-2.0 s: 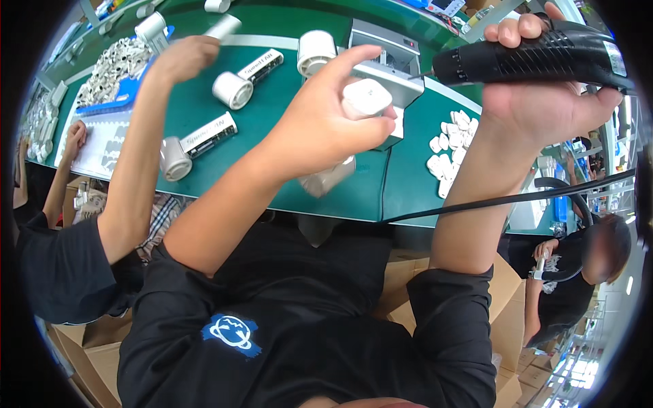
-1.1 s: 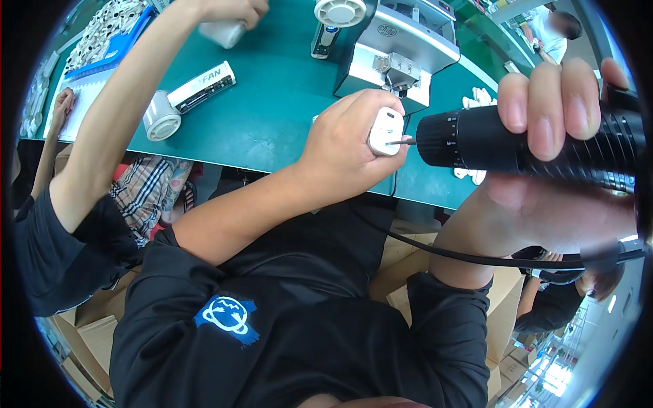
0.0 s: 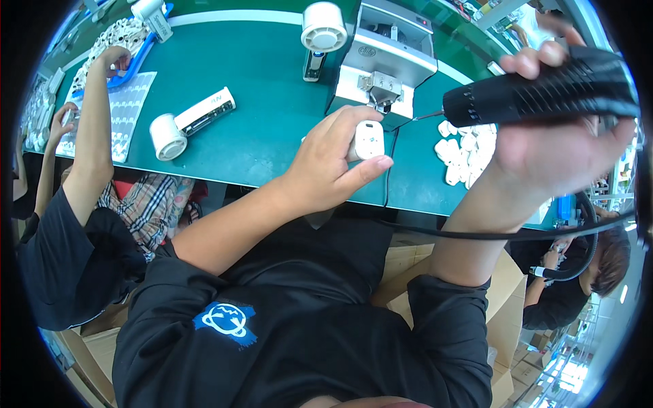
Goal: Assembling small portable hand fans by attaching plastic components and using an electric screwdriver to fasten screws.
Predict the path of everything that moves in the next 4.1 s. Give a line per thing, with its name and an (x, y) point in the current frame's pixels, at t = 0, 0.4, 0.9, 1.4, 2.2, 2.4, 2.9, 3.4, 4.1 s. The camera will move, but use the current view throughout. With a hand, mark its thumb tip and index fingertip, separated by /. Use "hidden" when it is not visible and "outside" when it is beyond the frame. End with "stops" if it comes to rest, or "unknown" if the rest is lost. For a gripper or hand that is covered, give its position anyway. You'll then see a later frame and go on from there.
black electric screwdriver: (541, 90) (518, 60) (446, 41) stops
white handheld fan: (352, 148) (343, 142) (336, 150) (372, 159) (369, 212) (411, 190) (507, 201) (518, 212) (514, 244)
white plastic end cap: (369, 140) (357, 134) (342, 143) (377, 148) (404, 134) stops
left hand: (389, 166)/(375, 119) (387, 164)/(370, 113) (375, 169)/(364, 119) (405, 185)/(406, 130) (366, 312)/(362, 332) (410, 279)/(403, 292) (347, 220)/(361, 203) (327, 136)/(339, 135) (331, 141)/(343, 143)
right hand: (619, 118)/(549, 20) (543, 112)/(508, 39) (398, 106)/(394, 95) (417, 146)/(413, 115) (470, 212)/(447, 213) (422, 260)/(391, 230) (514, 251)/(485, 179) (495, 216)/(524, 234) (508, 243)/(507, 232)

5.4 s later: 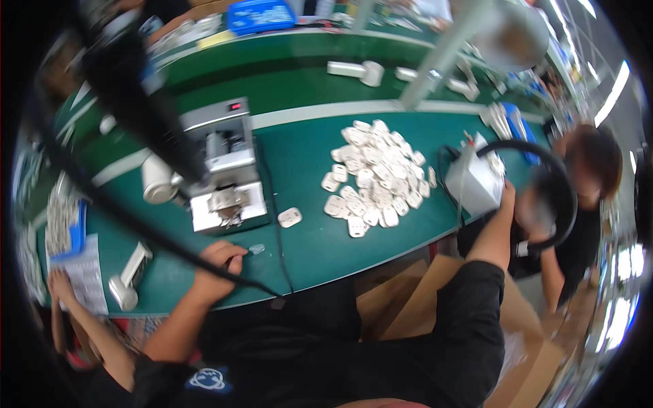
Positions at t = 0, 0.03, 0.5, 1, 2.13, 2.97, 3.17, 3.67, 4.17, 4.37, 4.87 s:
white handheld fan: (357, 71) (357, 71) (357, 71) (357, 71) (338, 217) (218, 256) (220, 261) (220, 268) (198, 277) (197, 277) (207, 273)
white plastic end cap: (290, 217) (290, 217) (290, 217) (290, 217) (290, 217) (292, 208) (285, 211) (211, 268) (176, 264) (175, 265) (189, 261)
left hand: (238, 257)/(243, 254) (239, 258)/(244, 253) (248, 259)/(251, 254) (244, 259)/(248, 256) (233, 258)/(233, 245) (238, 268)/(215, 236) (240, 273)/(208, 235) (226, 278)/(213, 233) (184, 272)/(182, 234) (183, 275)/(182, 235) (196, 269)/(192, 232)
right hand: (500, 184)/(501, 180) (493, 173)/(493, 169) (506, 170)/(502, 169) (495, 174)/(503, 171) (372, 172)/(366, 134) (304, 208)/(301, 197) (295, 204)/(288, 185) (224, 248)/(226, 239) (284, 245)/(284, 240) (283, 246)/(283, 242) (269, 76)/(261, 73)

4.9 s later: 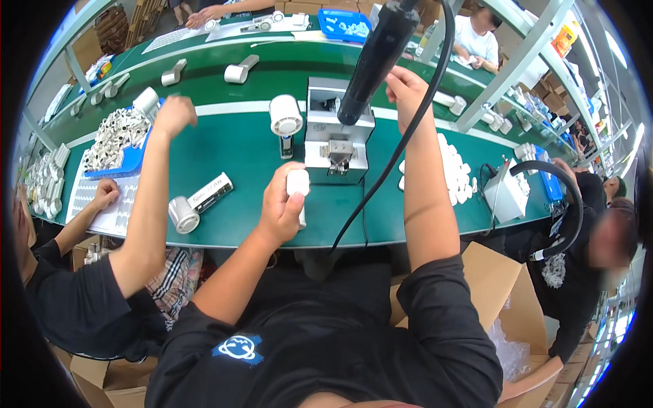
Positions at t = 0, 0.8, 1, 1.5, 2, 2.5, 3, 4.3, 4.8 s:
black electric screwdriver: (375, 59) (382, 82) (386, 96) (373, 98) (400, 112) (377, 116) (361, 129) (348, 134) (386, 99)
white handheld fan: (300, 204) (301, 199) (300, 200) (299, 198) (312, 196) (316, 196) (311, 202) (307, 204) (300, 206)
white plastic end cap: (298, 183) (299, 179) (299, 182) (299, 183) (315, 184) (315, 184) (312, 185) (310, 186) (303, 188)
left hand: (300, 192)/(300, 165) (304, 190)/(304, 166) (304, 193)/(304, 167) (303, 192)/(304, 167) (323, 195)/(318, 169) (327, 197)/(318, 168) (326, 201)/(316, 170) (324, 202)/(315, 167) (313, 203)/(308, 171)
right hand: (387, 73)/(379, 70) (417, 45)/(371, 42) (389, 69)/(377, 68) (347, 97)/(355, 84) (410, 73)/(391, 51) (398, 80)/(367, 61) (420, 91)/(377, 63) (398, 116)/(347, 75) (354, 89)/(366, 77)

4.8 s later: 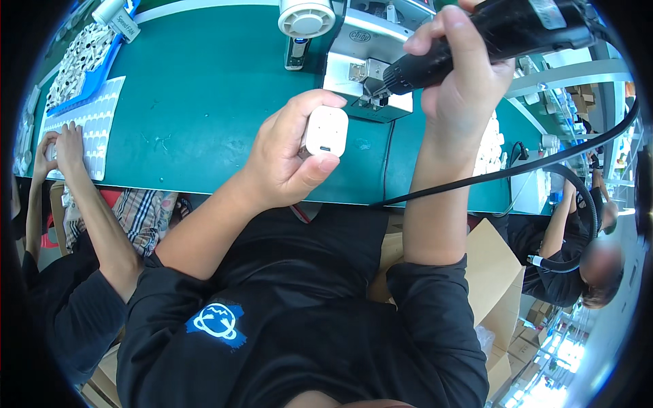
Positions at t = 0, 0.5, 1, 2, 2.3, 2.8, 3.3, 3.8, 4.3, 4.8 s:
black electric screwdriver: (485, 39) (518, 65) (550, 31) (493, 11) (520, 23) (491, 40) (461, 47) (530, 90) (514, 83) (580, 117)
white handheld fan: (308, 146) (316, 150) (321, 153) (327, 150) (315, 150) (313, 148) (313, 148) (322, 155) (320, 152) (305, 154)
white plastic end cap: (326, 132) (337, 132) (335, 135) (339, 130) (325, 130) (326, 126) (328, 126) (344, 132) (350, 133) (336, 132)
left hand: (339, 159)/(336, 101) (349, 161)/(344, 104) (350, 163)/(344, 110) (354, 157)/(349, 104) (337, 156)/(335, 101) (341, 151)/(337, 96) (342, 154)/(337, 99) (357, 157)/(353, 101) (362, 162)/(355, 106) (343, 155)/(338, 101)
right hand: (453, 5)/outside (542, 23)/(521, 6) outside outside outside outside (418, 30)/(435, 13) unknown

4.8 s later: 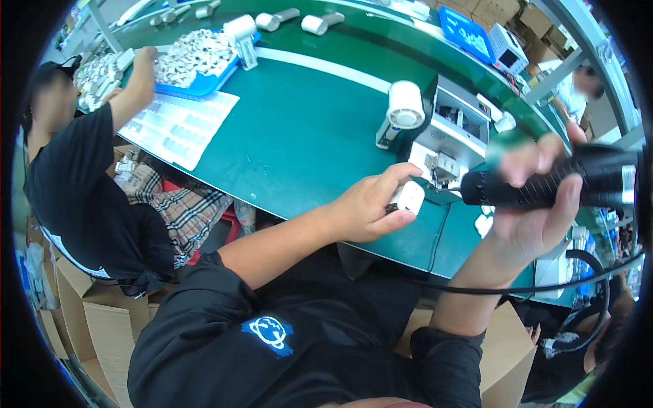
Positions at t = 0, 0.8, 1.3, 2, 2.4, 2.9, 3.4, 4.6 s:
black electric screwdriver: (551, 182) (545, 129) (545, 129) (545, 129) (545, 129) (545, 129) (545, 129) (543, 100)
white handheld fan: (394, 204) (262, 99) stops
white handheld fan: (497, 114) (497, 114) (497, 114) (505, 119) (491, 215) (420, 212) (435, 206) (411, 216)
white plastic end cap: hidden hidden hidden hidden hidden hidden (496, 220) (393, 197)
left hand: (412, 215)/(416, 177) (327, 93)/(327, 85) (356, 95)/(355, 99) (360, 97)/(359, 100) (379, 165)/(385, 149) (396, 239)/(403, 189) (424, 240)/(439, 213) (393, 212)/(398, 177)
right hand: (580, 188)/(566, 116) (516, 180)/(515, 175) (495, 164)/(494, 163) (508, 130)/(517, 122) (489, 227)/(497, 200) (490, 223)/(497, 212) (502, 218)/(501, 212) (481, 114)/(508, 78)

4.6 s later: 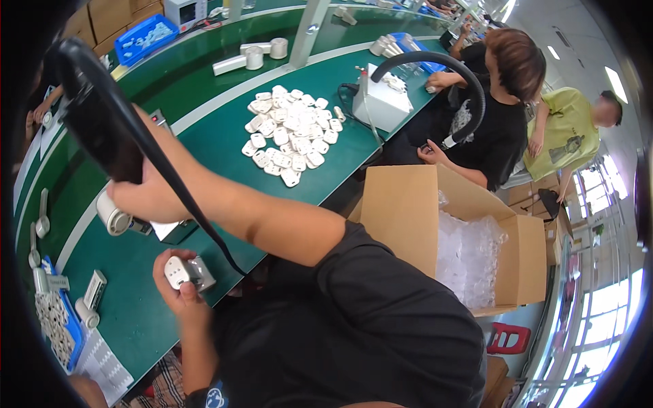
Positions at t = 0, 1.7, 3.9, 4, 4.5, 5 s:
black electric screwdriver: (102, 128) (133, 209) hidden hidden hidden (148, 234)
white handheld fan: (192, 274) (144, 304) (152, 309) (151, 303) (147, 307) (146, 300)
white plastic end cap: (177, 272) (179, 264) (192, 256) stops
left hand: (184, 287)/(168, 251) (201, 269)/(167, 245) (215, 263)/(177, 240) stops
right hand: (114, 191)/(104, 122) (161, 165)/(139, 149) unknown

